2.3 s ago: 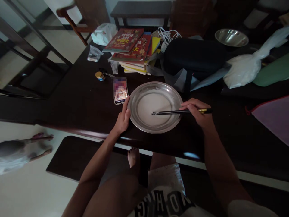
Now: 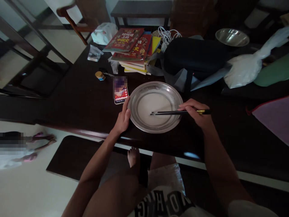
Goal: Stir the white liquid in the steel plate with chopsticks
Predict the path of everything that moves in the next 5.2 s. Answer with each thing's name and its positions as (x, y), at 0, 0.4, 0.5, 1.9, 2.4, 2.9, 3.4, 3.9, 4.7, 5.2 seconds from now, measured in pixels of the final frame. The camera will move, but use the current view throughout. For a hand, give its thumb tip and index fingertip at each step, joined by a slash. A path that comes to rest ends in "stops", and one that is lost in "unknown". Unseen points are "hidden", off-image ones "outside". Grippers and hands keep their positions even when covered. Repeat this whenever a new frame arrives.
black chopsticks with gold bands: (182, 113) (180, 112) (184, 110) (180, 110) (182, 106) (185, 107) (177, 112) (178, 109) (180, 109) (178, 112)
right hand: (185, 106)/(179, 107) (184, 107)/(178, 108) (186, 105)/(180, 105) (186, 102)/(182, 102) (185, 103)/(181, 104) (191, 98)/(185, 99) (182, 105)/(176, 106) (181, 105)/(176, 106) (183, 104)/(178, 104) (181, 105)/(176, 106)

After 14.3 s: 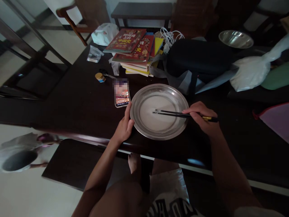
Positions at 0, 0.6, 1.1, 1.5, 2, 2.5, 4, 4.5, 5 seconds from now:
black chopsticks with gold bands: (186, 115) (186, 119) (192, 115) (192, 117) (188, 117) (206, 119) (205, 124) (217, 125) (205, 127)
left hand: (134, 120)/(129, 102) (133, 120)/(129, 102) (133, 120)/(129, 102) (133, 120)/(128, 102) (134, 120)/(131, 103) (136, 123)/(134, 104) (141, 125)/(138, 105) (141, 128)/(138, 107) (141, 127)/(137, 107)
right hand: (190, 113)/(184, 113) (192, 112)/(185, 113) (195, 109)/(188, 109) (195, 110)/(188, 110) (194, 113)/(188, 114) (206, 111)/(198, 111) (208, 117)/(202, 117) (215, 117)/(206, 116) (211, 121)/(203, 121)

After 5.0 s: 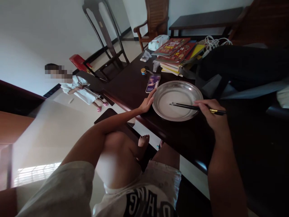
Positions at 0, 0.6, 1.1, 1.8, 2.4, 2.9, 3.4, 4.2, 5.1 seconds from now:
black chopsticks with gold bands: (197, 108) (195, 109) (199, 107) (201, 104) (191, 101) (188, 103) (194, 102) (188, 102) (189, 103)
left hand: (153, 98)/(157, 88) (151, 98)/(156, 88) (150, 93)/(156, 91) (153, 87)/(152, 98) (151, 89)/(148, 100) stops
right hand: (202, 103)/(197, 103) (197, 103)/(193, 103) (198, 102)/(195, 101) (201, 97)/(196, 98) (195, 98)/(189, 98) stops

